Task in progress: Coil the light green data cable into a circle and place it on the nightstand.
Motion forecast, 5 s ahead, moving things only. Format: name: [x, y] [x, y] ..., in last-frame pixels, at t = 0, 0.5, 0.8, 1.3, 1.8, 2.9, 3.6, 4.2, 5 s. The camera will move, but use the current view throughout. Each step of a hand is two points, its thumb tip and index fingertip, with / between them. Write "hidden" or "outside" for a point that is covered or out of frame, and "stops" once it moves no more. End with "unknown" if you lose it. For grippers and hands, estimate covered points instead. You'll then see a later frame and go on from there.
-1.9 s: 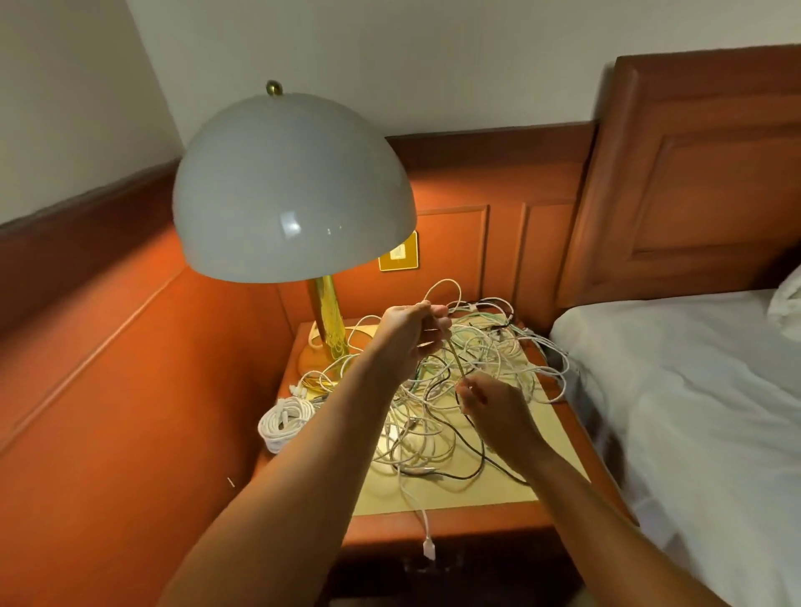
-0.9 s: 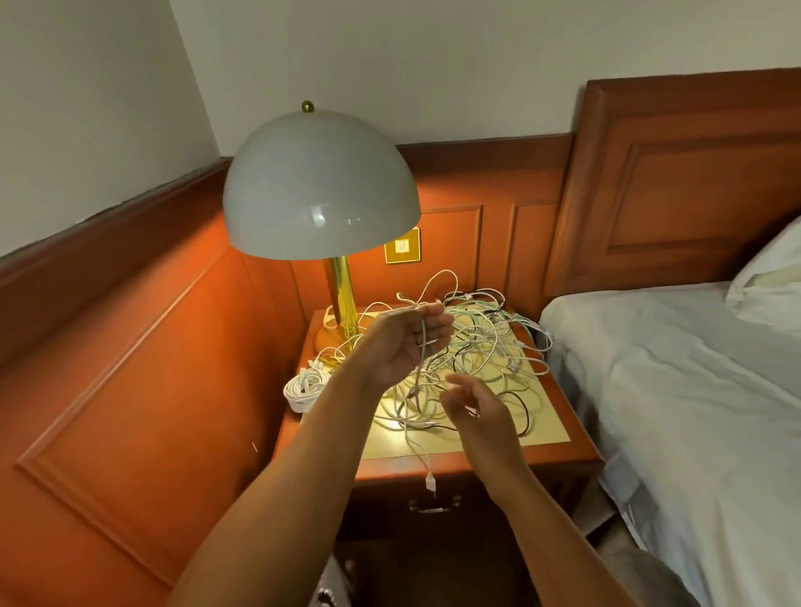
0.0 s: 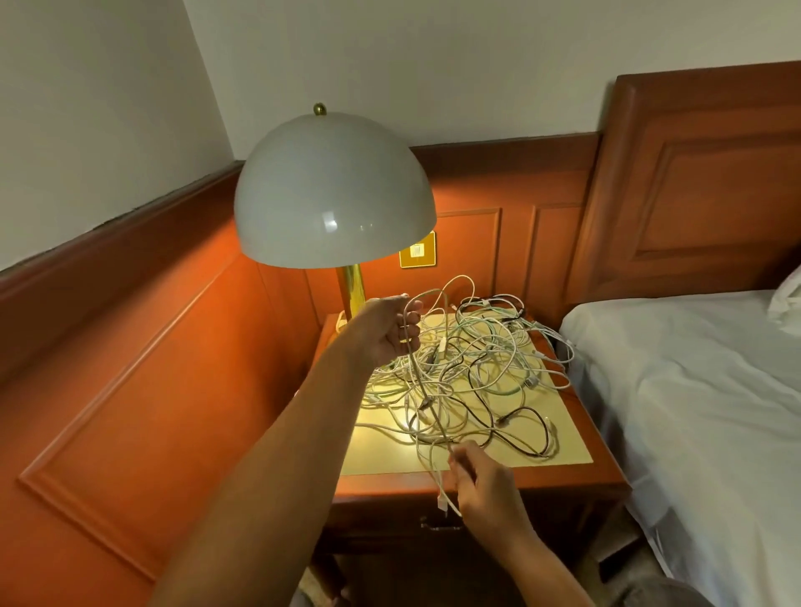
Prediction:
light green data cable: [427, 398] [431, 447] [421, 458] [417, 423] [422, 424] [455, 370] [436, 403] [427, 410] [409, 408]
left hand: [404, 300]/[423, 307] [437, 383]/[451, 391] [429, 405]/[444, 414] [410, 368]/[430, 375] [398, 357]/[421, 370] [446, 374]/[457, 392] [415, 368]/[433, 352] [389, 360]/[414, 366] [394, 313]/[419, 324]
right hand: [451, 467]/[443, 469] [466, 333]/[430, 361] [445, 367]/[440, 359] [423, 437]/[410, 453] [431, 415]/[431, 440] [472, 336]/[450, 334] [448, 431]/[434, 424] [452, 450]/[440, 445] [429, 467]/[411, 472]

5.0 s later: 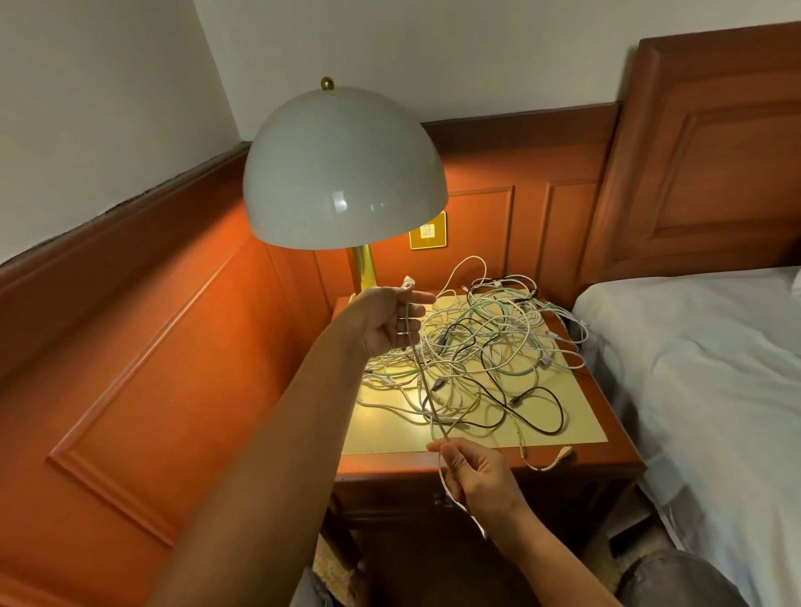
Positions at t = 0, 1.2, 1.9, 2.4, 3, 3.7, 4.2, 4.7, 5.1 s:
light green data cable: [424, 388] [454, 383] [429, 412] [425, 390] [443, 380] [423, 394] [417, 387] [423, 382] [446, 391]
left hand: [407, 293]/[433, 304] [455, 394]/[469, 422] [412, 377]/[435, 373] [421, 361]/[442, 370] [444, 381]/[459, 401] [411, 369]/[436, 369] [402, 350]/[428, 351] [425, 354]/[449, 368] [447, 379]/[461, 400]
right hand: [444, 445]/[426, 450] [457, 338]/[467, 339] [448, 455]/[442, 487] [439, 400]/[463, 430] [435, 334]/[472, 324] [448, 434]/[424, 420] [448, 437]/[431, 454] [468, 361]/[462, 376] [446, 340]/[466, 345]

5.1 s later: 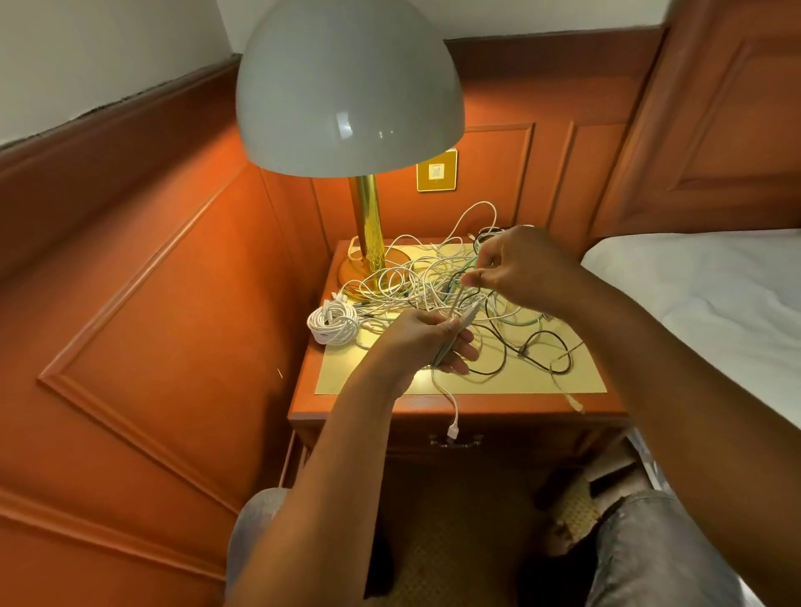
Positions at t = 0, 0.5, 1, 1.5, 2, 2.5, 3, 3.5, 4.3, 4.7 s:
light green data cable: [453, 333] [438, 334] [434, 329] [439, 326] [452, 341] [440, 324] [439, 316] [451, 334] [461, 337] [458, 328]
left hand: [455, 321]/[467, 342] [430, 313]/[458, 317] [429, 302]/[451, 299] [446, 300]/[471, 306] [457, 331]/[471, 342] [430, 309]/[458, 299] [440, 295]/[470, 300] [453, 312]/[473, 324] [456, 347]/[472, 342] [455, 319]/[469, 338]
right hand: [456, 280]/[478, 287] [461, 363]/[440, 354] [445, 380]/[434, 405] [460, 323]/[475, 349] [459, 287]/[473, 298] [457, 360]/[452, 387] [459, 348]/[480, 375] [476, 286]/[466, 295] [467, 339]/[467, 333] [471, 330]/[472, 325]

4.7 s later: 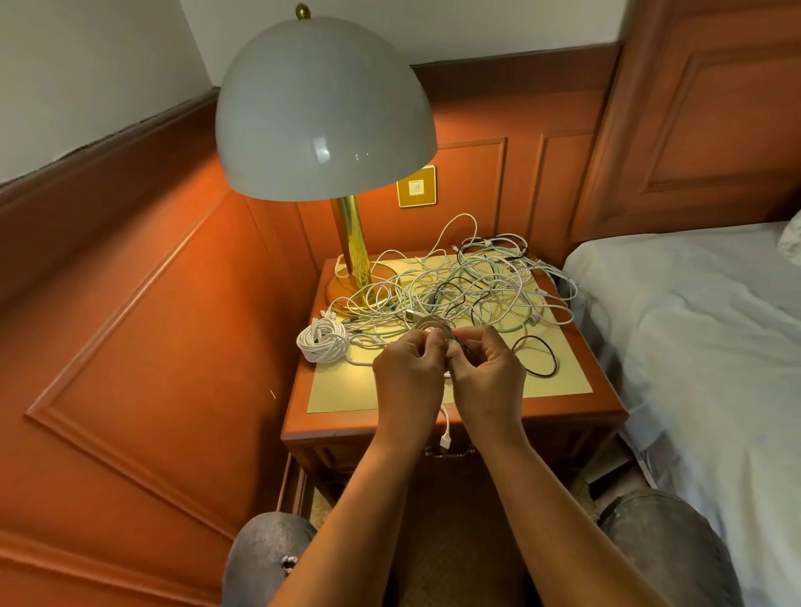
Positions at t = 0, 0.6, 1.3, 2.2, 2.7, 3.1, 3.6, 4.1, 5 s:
light green data cable: [439, 338] [457, 361] [448, 359] [447, 365] [428, 359] [423, 370] [365, 361] [324, 379] [320, 382]
left hand: [435, 330]/[450, 347] [447, 356]/[446, 368] [437, 345]/[445, 352] [429, 354]/[443, 350] [413, 347]/[426, 354] [403, 359]/[415, 363] [352, 358]/[359, 357] [315, 380]/[321, 381] [309, 380]/[302, 376]
right hand: [452, 339]/[452, 335] [467, 347]/[467, 339] [472, 340]/[462, 338] [458, 341]/[447, 350] [444, 365]/[448, 340] [453, 370]/[447, 355] [395, 360]/[392, 363] [348, 383]/[345, 375] [338, 373]/[341, 366]

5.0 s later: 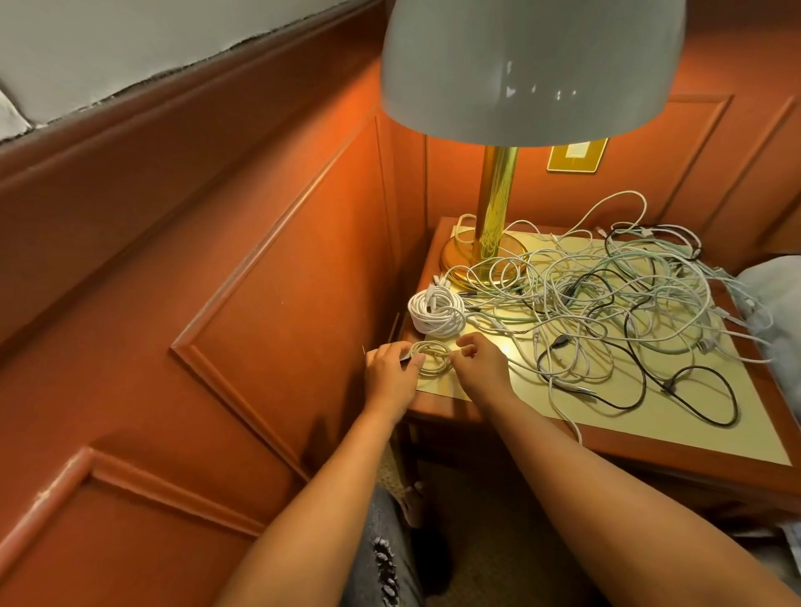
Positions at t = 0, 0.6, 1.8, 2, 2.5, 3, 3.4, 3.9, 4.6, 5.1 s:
light green data cable: [431, 358] [447, 354] [596, 428] [600, 414] [598, 405] [612, 414] [544, 404] [447, 364] [433, 358] [436, 359]
left hand: [420, 353]/[410, 346] [439, 353]/[439, 355] [577, 413]/[575, 402] [603, 402]/[601, 409] [580, 394]/[586, 395] [574, 403]/[593, 399] [534, 382]/[551, 383] [434, 357]/[433, 348] [421, 352]/[416, 342] [421, 349]/[414, 339]
right hand: [453, 353]/[455, 346] [470, 359]/[473, 357] [636, 367]/[643, 354] [657, 380]/[653, 378] [641, 402]/[608, 403] [645, 399]/[626, 404] [573, 395]/[546, 412] [462, 351]/[460, 373] [453, 342]/[456, 356] [450, 340]/[457, 347]

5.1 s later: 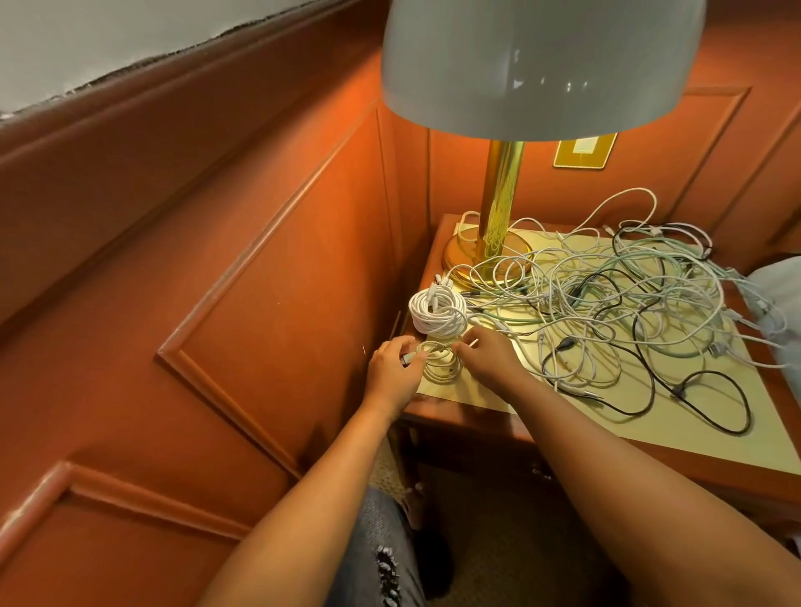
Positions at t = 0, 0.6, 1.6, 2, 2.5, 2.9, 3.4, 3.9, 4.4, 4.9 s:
light green data cable: [438, 362] [433, 368] [448, 373] [451, 375] [472, 377] [531, 411] [592, 428] [615, 452] [622, 460] [615, 468]
left hand: [423, 351]/[415, 340] [417, 373]/[417, 348] [428, 339]/[433, 346] [432, 338]/[427, 336] [465, 360]/[471, 374] [516, 377]/[529, 391] [581, 395]/[578, 395] [608, 414]/[607, 421] [597, 428]/[634, 464] [585, 432]/[603, 478]
right hand: [452, 342]/[460, 349] [447, 353]/[450, 358] [455, 363]/[468, 377] [463, 366]/[479, 381] [481, 369]/[495, 394] [562, 430]/[582, 471] [610, 482]/[586, 497] [633, 442]/[625, 432] [627, 443]/[628, 428] [667, 440]/[643, 404]

